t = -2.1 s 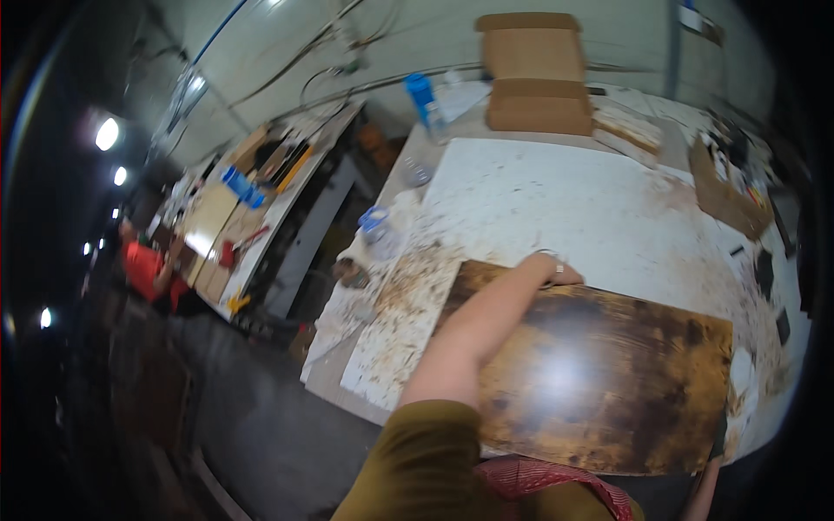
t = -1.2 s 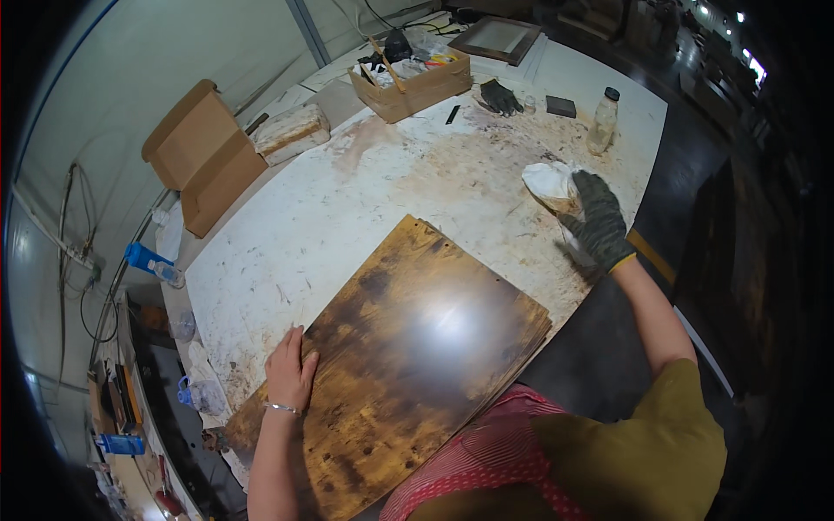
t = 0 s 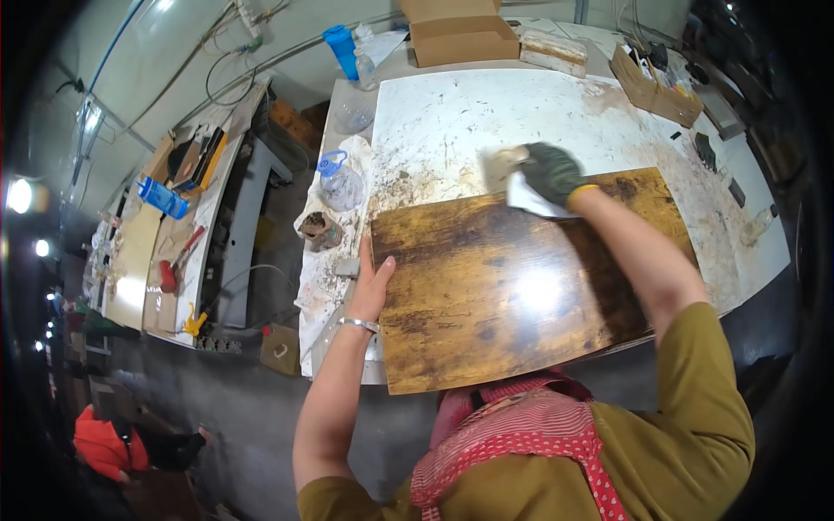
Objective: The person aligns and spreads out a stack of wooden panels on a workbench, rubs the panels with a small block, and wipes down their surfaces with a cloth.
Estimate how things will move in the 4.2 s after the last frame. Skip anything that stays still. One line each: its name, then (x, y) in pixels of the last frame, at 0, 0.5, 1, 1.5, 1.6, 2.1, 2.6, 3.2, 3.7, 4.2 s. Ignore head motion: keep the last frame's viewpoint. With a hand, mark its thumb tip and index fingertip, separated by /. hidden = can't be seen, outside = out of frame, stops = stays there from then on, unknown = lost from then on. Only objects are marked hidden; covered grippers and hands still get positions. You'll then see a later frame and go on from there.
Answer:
brown wood-grain panel: (528, 287) (526, 273) (524, 266) (533, 264) (531, 265) (507, 252) (513, 170) (540, 287) (544, 268) (539, 263)
stained white cloth: (521, 182) (652, 193) (697, 227) (715, 275) (699, 273) (692, 268) (719, 233) (703, 275) (383, 334) (418, 283)
left hand: (389, 258)/(364, 239) (392, 249)/(372, 232) (366, 248)/(349, 235) (392, 237)/(374, 240) (390, 232)/(370, 245) (349, 181)/(354, 187) (303, 183)/(309, 170) (380, 368)/(395, 343) (397, 358)/(386, 334) (375, 360)/(363, 333)
right hand: (504, 172)/(502, 171) (639, 231)/(642, 218) (691, 286)/(695, 277) (716, 246)/(718, 231) (697, 244)/(704, 233) (683, 244)/(683, 236) (726, 210)/(729, 192) (711, 246)/(712, 235) (437, 374)/(404, 358) (460, 324)/(439, 295)

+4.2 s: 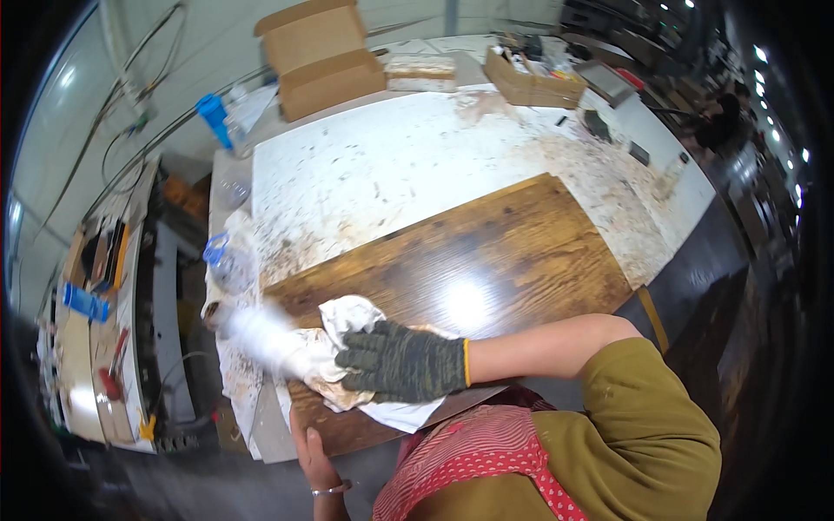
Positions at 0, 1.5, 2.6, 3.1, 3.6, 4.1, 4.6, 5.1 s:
brown wood-grain panel: (450, 293) (489, 202) (593, 228) (606, 199) stops
brown wood-grain panel: (451, 397) (451, 397) (451, 397) (438, 300) (453, 279) (436, 290) (454, 289) (495, 281)
stained white cloth: (326, 352) (644, 307) (642, 330) (646, 256) (315, 298) (323, 360) (555, 226) (490, 251)
right hand: (378, 381)/(350, 357) (653, 266)/(644, 256) (661, 297)/(655, 292) (649, 257)/(653, 241) (338, 352)/(333, 335) (364, 393)/(356, 374) (551, 273)/(553, 242) (635, 173)/(636, 168)

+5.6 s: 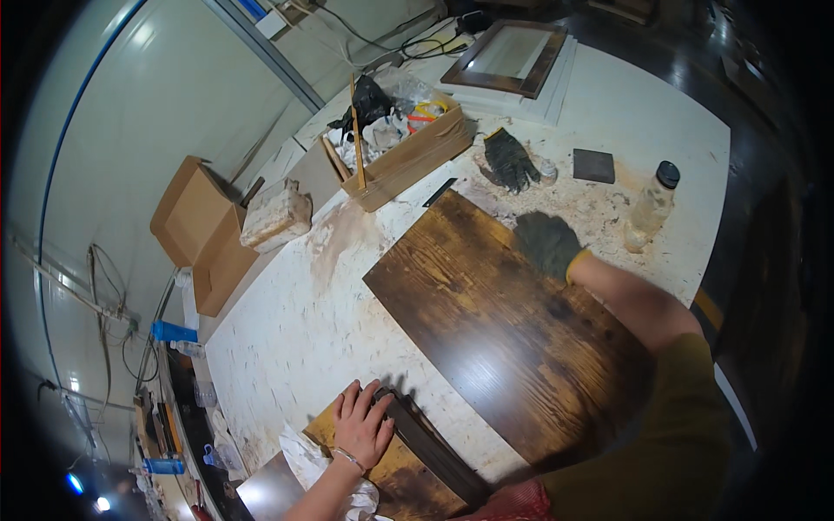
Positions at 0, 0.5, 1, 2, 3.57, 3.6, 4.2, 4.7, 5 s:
brown wood-grain panel: (508, 326) (463, 305) (463, 305) (505, 348) (521, 340) stops
brown wood-grain panel: (378, 475) (378, 475) (378, 475) (378, 475) (365, 440) (365, 443) (357, 457) (360, 463) (358, 456)
stained white cloth: (319, 472) (319, 472) (319, 472) (319, 472) outside (371, 516) outside outside outside
thin black blade: (440, 191) (440, 191) (512, 120) (591, 164) stops
left hand: (391, 421)/(388, 398) (395, 430)/(390, 409) (385, 425)/(384, 405) (359, 395)/(340, 359) (265, 452)/(266, 444) (266, 452)/(267, 443) (272, 449)/(274, 440) (275, 450)/(277, 442) (279, 445)/(278, 433)
right hand: (515, 245)/(523, 236) (450, 176)/(463, 162) (529, 118)/(533, 118) (425, 349)/(416, 336) (401, 518)/(385, 503) (405, 512)/(392, 495) outside/(376, 514) outside outside

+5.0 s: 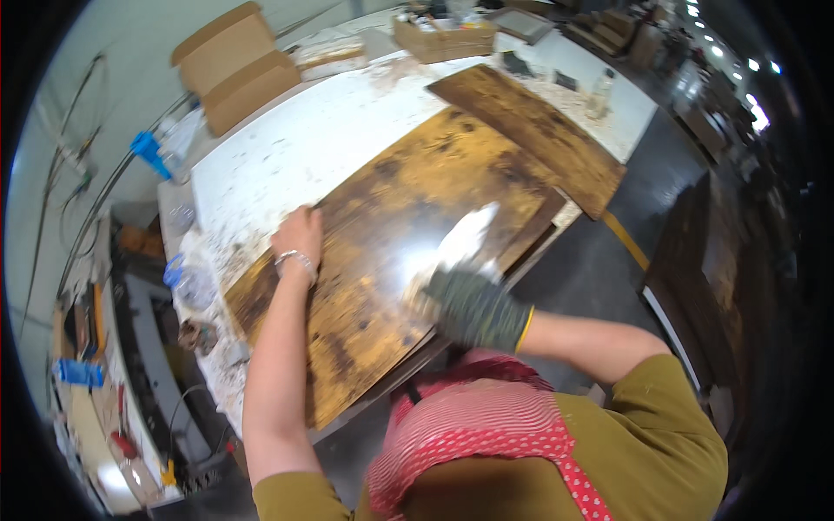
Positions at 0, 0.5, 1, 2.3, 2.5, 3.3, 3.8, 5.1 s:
brown wood-grain panel: (391, 254) (389, 273) (385, 275) (397, 189) (387, 143) (411, 257) (417, 248) (432, 240)
stained white cloth: (453, 258) (356, 243) (415, 219) (556, 177) (555, 136) (530, 132) (367, 214) (566, 257)
left hand: (318, 213)/(308, 212) (258, 329)/(260, 315) (252, 313)/(242, 302) (144, 288)/(154, 282) (100, 290)/(98, 286) (294, 401)/(273, 377) (290, 391)/(273, 371) (230, 394)/(221, 399)
right hand: (437, 318)/(424, 303) (343, 217)/(342, 200) (414, 215)/(407, 193) (527, 148)/(517, 144) (531, 106)/(537, 103) (514, 181)/(506, 162) (359, 265)/(352, 254) (568, 251)/(546, 238)

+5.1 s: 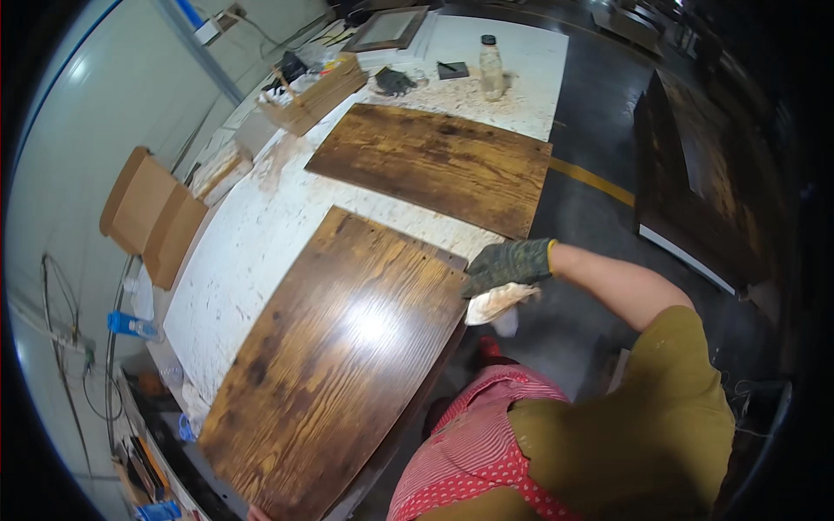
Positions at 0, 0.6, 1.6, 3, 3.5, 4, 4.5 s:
brown wood-grain panel: (339, 358) (459, 186) (428, 152) stops
brown wood-grain panel: (352, 358) (352, 358) (352, 358) hidden (343, 351) (361, 343) (356, 347)
stained white cloth: (499, 303) (611, 297) (563, 275) (302, 492) (301, 488) (290, 450) (453, 252)
left hand: (254, 507)/(255, 508) (293, 176)/(290, 181) (314, 245)/(294, 221) unknown
right hand: (500, 295)/(467, 294) (607, 326)/(585, 333) (559, 260)/(543, 257) (335, 511)/(312, 510) (323, 502)/(312, 499) (324, 482)/(308, 476) (456, 251)/(457, 232)

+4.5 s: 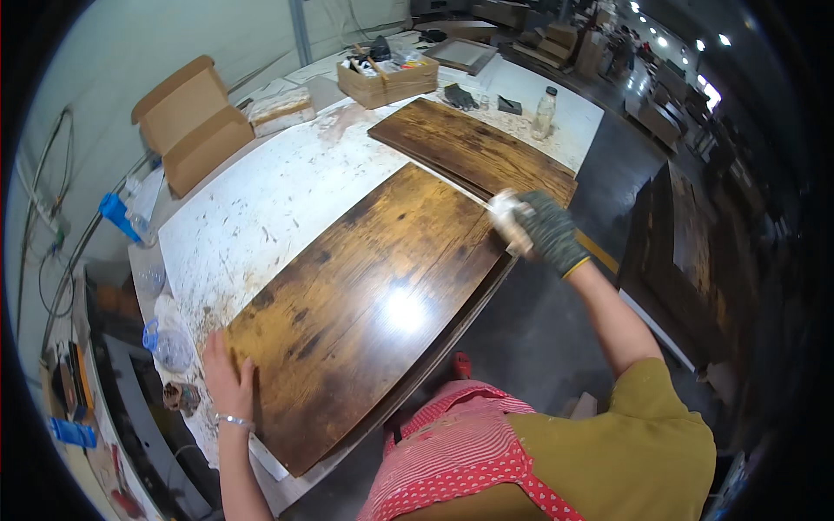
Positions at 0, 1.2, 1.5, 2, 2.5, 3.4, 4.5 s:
brown wood-grain panel: (365, 310) (349, 286) (349, 292) (365, 291) (354, 297) (356, 323) (357, 320)
stained white cloth: (511, 219) (525, 217) (494, 232) (483, 228) (473, 204) (431, 209) (237, 394)
left hand: (245, 364)/(216, 332) (283, 263)/(271, 251) (346, 215)/(322, 214) (349, 214)/(326, 219) (298, 255)/(290, 267) (437, 364)/(423, 341) (413, 385)/(410, 353)
right hand: (516, 216)/(515, 206) (523, 200)/(522, 194) (496, 230)/(488, 223) (479, 222)/(473, 213) (467, 182)/(467, 182) (447, 222)/(432, 203) (252, 402)/(235, 392)

